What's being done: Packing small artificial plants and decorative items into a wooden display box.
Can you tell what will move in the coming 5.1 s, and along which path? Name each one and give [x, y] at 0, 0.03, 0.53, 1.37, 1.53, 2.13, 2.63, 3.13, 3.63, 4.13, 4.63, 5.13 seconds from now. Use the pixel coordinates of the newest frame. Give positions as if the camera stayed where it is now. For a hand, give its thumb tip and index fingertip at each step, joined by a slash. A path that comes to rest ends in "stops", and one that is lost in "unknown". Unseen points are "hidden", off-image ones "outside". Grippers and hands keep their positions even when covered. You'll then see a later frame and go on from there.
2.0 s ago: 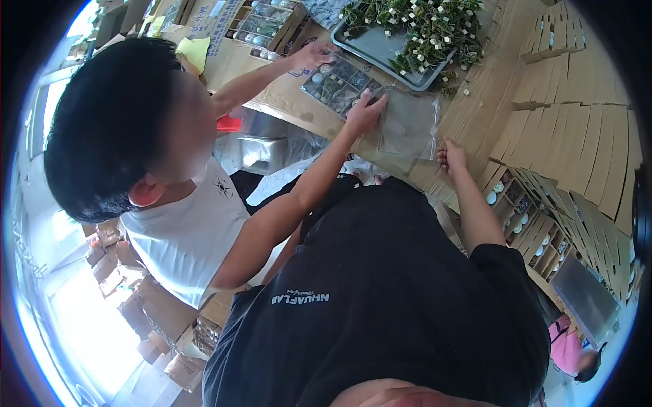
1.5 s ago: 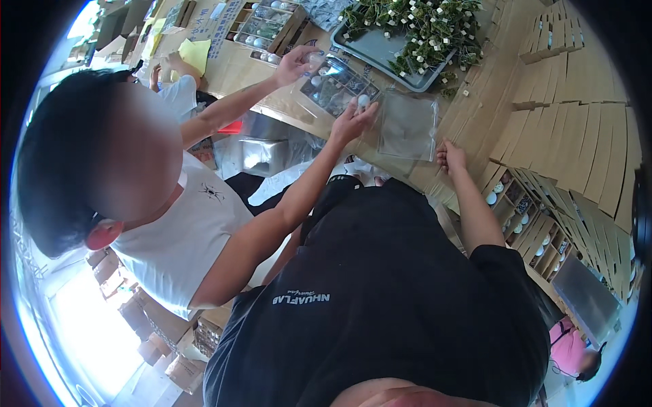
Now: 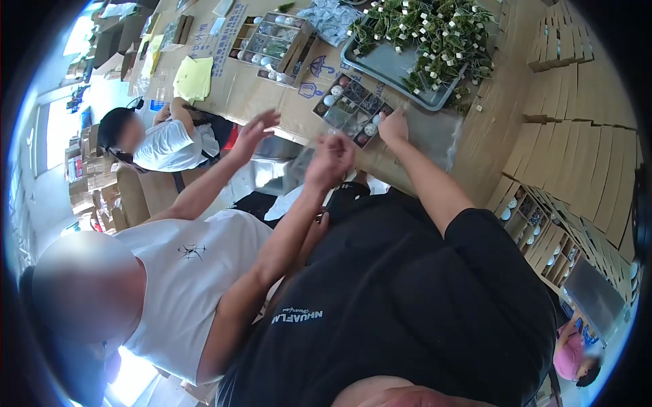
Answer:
ornament box with clear lid: [352, 110] [347, 110] [347, 109] [307, 103] [263, 50] [260, 39] stops
open compartment box of ornaments: [524, 217] [524, 217] [524, 217] [524, 217] [524, 217] [524, 217] [524, 217] [495, 219] [360, 123] stops
clear plastic lid: [304, 166] [304, 166] [304, 166] [304, 166] [304, 166] [304, 166] [304, 166] [304, 166] [304, 166] [304, 166] [233, 175] [293, 117]
green sprig with white berries: hidden hidden hidden hidden hidden hidden hidden hidden hidden [364, 42] [377, 66] [427, 84]
left hand: [328, 147]/[335, 139] [319, 148]/[324, 140] [355, 122]/[352, 111] [292, 139]/[308, 136] [291, 156]/[304, 153] [313, 153]/[322, 155] [379, 134]/[379, 141] [370, 153]/[366, 153] [340, 115]/[325, 98] [247, 111]/[239, 87] [237, 146]/[233, 143] [270, 118]/[261, 100]
right hand: [376, 113]/[386, 118] [375, 112]/[387, 114] [376, 124]/[391, 112] [344, 116]/[343, 112] [288, 78]/[290, 79] [297, 89]/[307, 97] [497, 249]/[506, 240] [477, 259]/[476, 249] [348, 152]/[349, 149] [366, 37]/[369, 39] [379, 57]/[376, 60] [441, 80]/[434, 81]

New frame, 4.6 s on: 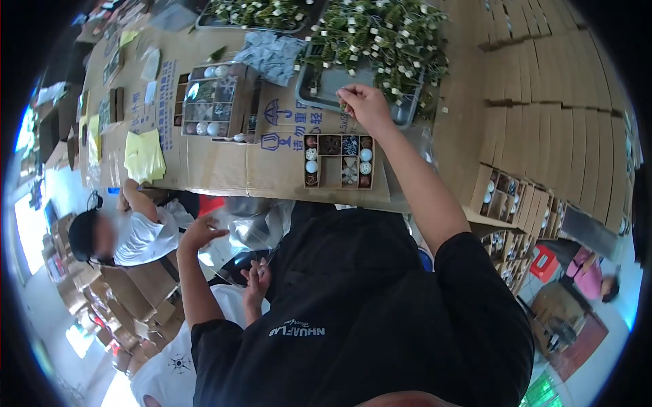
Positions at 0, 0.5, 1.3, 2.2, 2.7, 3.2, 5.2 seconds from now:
clear plastic lid: [226, 249] [294, 193] [384, 171] [407, 168] stops
green sprig with white berries: [345, 105] [411, 124] [428, 113] [435, 125] [445, 128] stops
left hand: [222, 223]/[215, 219] [263, 205]/[246, 189] [365, 175]/[372, 159] [375, 189]/[372, 188] [347, 204]/[340, 202] [324, 92]/[323, 93] [318, 84]/[321, 69]
right hand: [341, 91]/[338, 94] [420, 109]/[411, 110] [440, 110]/[445, 115] [448, 118]/[438, 118] [448, 128]/[447, 128] [431, 105]/[432, 104] [441, 148]/[440, 149]

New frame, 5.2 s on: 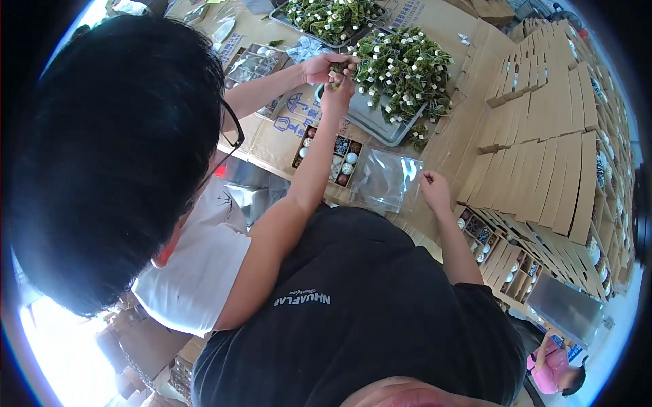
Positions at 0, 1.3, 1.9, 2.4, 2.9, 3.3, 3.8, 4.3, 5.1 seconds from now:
left hand: [334, 92]/[340, 80] [318, 94]/[314, 86] [265, 113]/[256, 109] [296, 222]/[294, 223] [297, 221]/[296, 222] [303, 222]/[301, 221] [290, 224]/[289, 226] [305, 207]/[312, 209] [320, 188]/[318, 185]
right hand: [419, 173]/[420, 176] [410, 175]/[412, 177] [408, 176]/[409, 177] [404, 177]/[406, 179] stops

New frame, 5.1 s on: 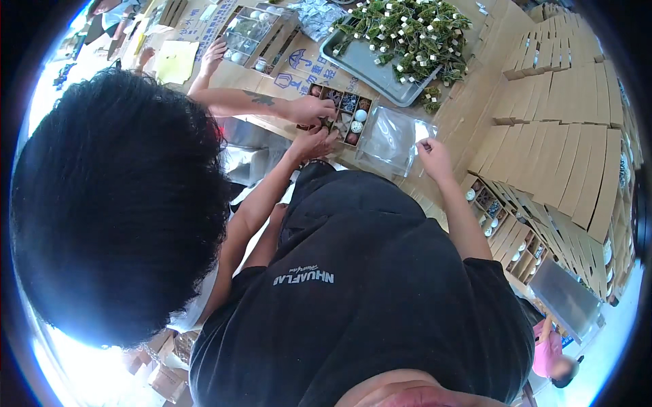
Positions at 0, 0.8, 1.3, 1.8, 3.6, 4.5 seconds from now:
left hand: [327, 148]/[325, 144] [320, 145]/[328, 142] [342, 145]/[343, 136] [383, 68]/[381, 67] [337, 71]/[336, 63] [324, 51]/[313, 47]
right hand: [418, 145]/[420, 146] [417, 145]/[418, 146] [426, 147]/[429, 148] [441, 158]/[439, 169] stops

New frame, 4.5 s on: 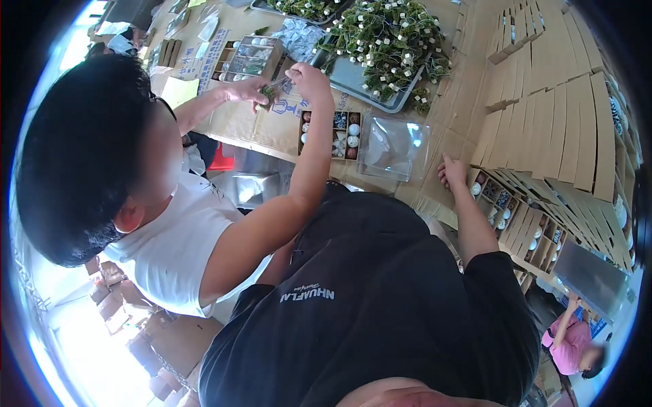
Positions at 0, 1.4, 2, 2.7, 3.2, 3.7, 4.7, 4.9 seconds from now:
left hand: [308, 74]/[297, 72] [303, 227]/[303, 229] [311, 170]/[306, 170] [327, 175]/[328, 156] [323, 171]/[320, 157] [320, 154]/[324, 145] [311, 162]/[313, 150] [316, 167]/[318, 152]

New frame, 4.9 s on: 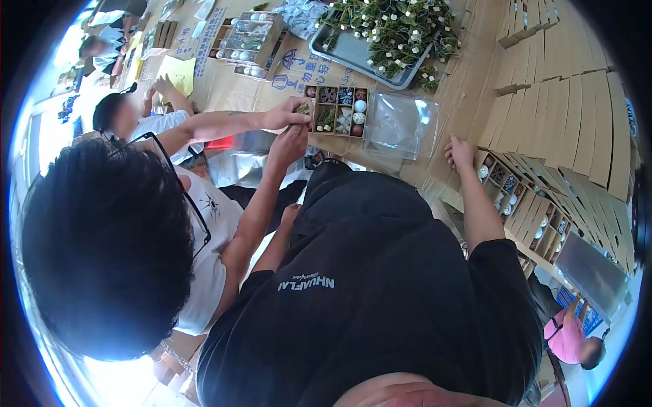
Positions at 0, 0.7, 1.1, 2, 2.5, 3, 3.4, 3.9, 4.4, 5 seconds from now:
left hand: [318, 143]/[320, 128] [326, 141]/[325, 132] [323, 137]/[320, 130] [330, 145]/[324, 137] [354, 110]/[358, 101] [355, 82]/[352, 80] [302, 205]/[302, 208] stops
right hand: [451, 133]/[447, 149] [451, 133]/[446, 149] [450, 132]/[445, 148] [451, 133]/[446, 149] [451, 133]/[446, 150] [452, 135]/[446, 150] [451, 133]/[446, 149] [451, 134]/[445, 149] [398, 83]/[399, 75] [381, 71]/[381, 65]

